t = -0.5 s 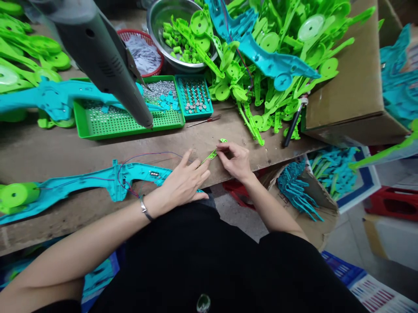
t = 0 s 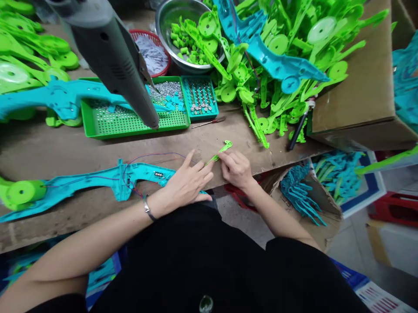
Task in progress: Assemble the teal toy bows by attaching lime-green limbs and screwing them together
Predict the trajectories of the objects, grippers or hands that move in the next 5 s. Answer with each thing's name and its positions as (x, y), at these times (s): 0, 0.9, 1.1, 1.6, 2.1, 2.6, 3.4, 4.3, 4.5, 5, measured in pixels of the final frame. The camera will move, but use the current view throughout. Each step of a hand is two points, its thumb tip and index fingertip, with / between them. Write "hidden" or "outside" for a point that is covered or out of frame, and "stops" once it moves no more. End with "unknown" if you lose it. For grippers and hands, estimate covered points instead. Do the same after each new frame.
lime-green limb inner half: (216, 157) (207, 174) (209, 173) (202, 177) (200, 178) (194, 183) (189, 184) (198, 172) stops
left hand: (211, 198)/(208, 176) (200, 168)/(196, 169) (200, 178)/(200, 181) (197, 184)/(195, 181) (190, 174)/(188, 176) (184, 188)/(189, 182) (172, 182)/(174, 185) (163, 176)/(164, 178) stops
right hand: (222, 161)/(214, 156) (212, 167)/(207, 167) (212, 167)/(206, 166) (203, 168)/(203, 169) (204, 167)/(199, 168) (208, 169)/(193, 177) (205, 170)/(191, 176) (180, 187)/(170, 185) (179, 188)/(169, 184) (179, 188)/(167, 182)

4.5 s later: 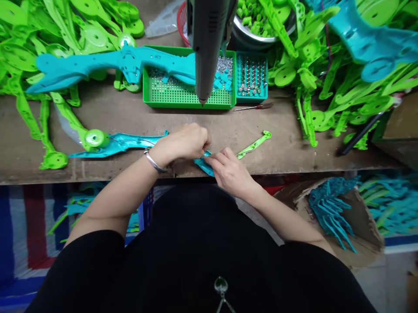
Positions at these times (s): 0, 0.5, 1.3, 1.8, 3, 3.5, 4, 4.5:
translucent curved plastic blade: hidden hidden hidden hidden hidden hidden (345, 134) (259, 168)
left hand: (198, 150)/(200, 153) (200, 152)/(202, 155) (194, 147)/(194, 148) (187, 142)/(187, 144) (179, 164)/(182, 156) (182, 165)/(187, 161) (204, 173)/(201, 142) (224, 182)/(226, 166)
right hand: (213, 165)/(202, 160) (212, 165)/(201, 157) (205, 163)/(196, 157) (204, 161)/(194, 156) outside outside outside (251, 169)/(250, 162)

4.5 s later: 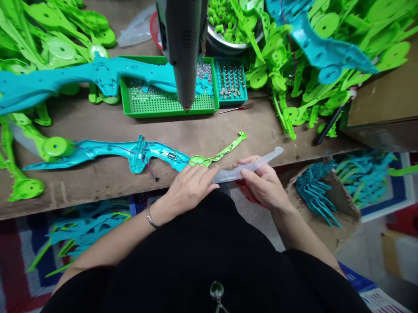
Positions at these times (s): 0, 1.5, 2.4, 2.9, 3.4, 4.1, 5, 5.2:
translucent curved plastic blade: (248, 167) (224, 160) (223, 161) (224, 160) (222, 162) (218, 165) (212, 165) (212, 165)
left hand: (217, 185)/(217, 169) (208, 183)/(207, 155) (206, 175)/(213, 162) (206, 174)/(213, 163) (207, 176)/(212, 158) (202, 164)/(204, 158) (199, 161)/(202, 157) (201, 166)/(203, 163)
right hand: (241, 170)/(239, 162) (226, 158)/(233, 152) (222, 158)/(232, 156) (235, 136)/(243, 142) unknown

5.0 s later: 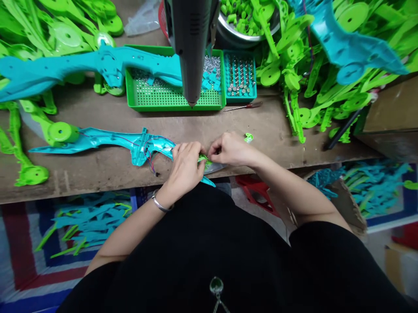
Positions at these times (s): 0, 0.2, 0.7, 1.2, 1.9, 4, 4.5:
left hand: (202, 159)/(205, 155) (203, 164)/(205, 161) (208, 175)/(204, 159) (205, 171)/(204, 157) (203, 170)/(205, 157) unknown
right hand: (213, 157)/(209, 160) (213, 157)/(209, 160) (209, 155)/(207, 159) (206, 154)/(205, 155) (313, 133)/(313, 128) outside outside

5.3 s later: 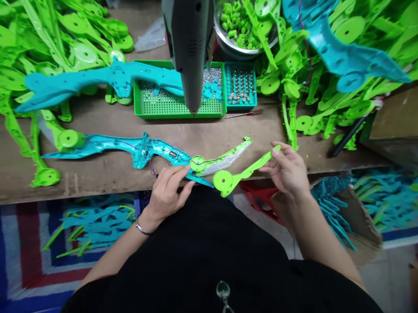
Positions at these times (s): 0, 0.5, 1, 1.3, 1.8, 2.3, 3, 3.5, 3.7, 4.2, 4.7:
translucent curved plastic blade: (225, 163) (225, 163) (225, 163) (225, 163) (225, 163) (225, 163) (225, 163) (225, 163) (228, 163) (235, 157) (236, 158)
lime-green limb cover half: (248, 171) (219, 177) (223, 159) (224, 157) (223, 157) (222, 158) (222, 158) (224, 157) (225, 157) stops
left hand: (191, 181)/(192, 166) (200, 189)/(201, 170) (210, 173)/(210, 156) (209, 169)/(208, 153) (210, 170)/(214, 153) (213, 173)/(214, 154) (214, 173)/(215, 153) (213, 174)/(215, 153) (213, 175)/(216, 151) (213, 175)/(214, 148) unknown
right hand: (269, 150)/(272, 144) (247, 159)/(246, 156) (251, 139)/(250, 137) (248, 138)/(247, 136) (244, 140)/(250, 138) (241, 141)/(249, 139) (239, 142)/(250, 139) (245, 137)/(247, 140) (241, 139)/(241, 144) (219, 157)/(223, 155) (214, 161)/(221, 156)

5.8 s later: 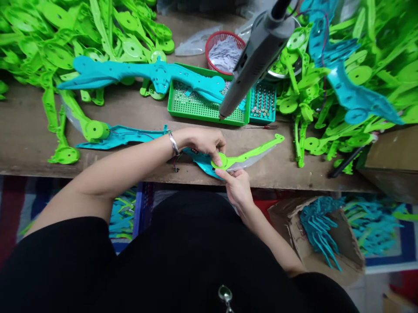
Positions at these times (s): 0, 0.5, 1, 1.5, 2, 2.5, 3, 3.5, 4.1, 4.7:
teal bow body half with wires: (160, 136) (160, 136) (160, 136) (160, 136) (168, 142) (163, 139) (161, 137) (154, 140) (153, 141) (141, 143)
translucent curved plastic blade: (253, 160) (245, 159) (241, 157) (234, 162) (240, 155) (235, 150) (235, 149) (230, 150) (231, 152) (229, 146)
lime-green limb cover half: (247, 156) (239, 155) (235, 154) (231, 156) (238, 150) (236, 145) (236, 144) (234, 145) (236, 147) (235, 140)
left hand: (220, 167)/(220, 160) (221, 157)/(220, 160) (214, 155)/(215, 158) (215, 155)/(215, 156) (219, 149)/(223, 154) (218, 143)/(219, 147) (217, 143)/(218, 146) (215, 143)/(214, 147) (215, 146)/(213, 151) (212, 139)/(204, 146)
right hand: (214, 170)/(222, 166) (214, 168)/(220, 166) (225, 164)/(220, 170) (245, 165)/(233, 152) (265, 173)/(271, 165) (260, 169)/(262, 164) stops

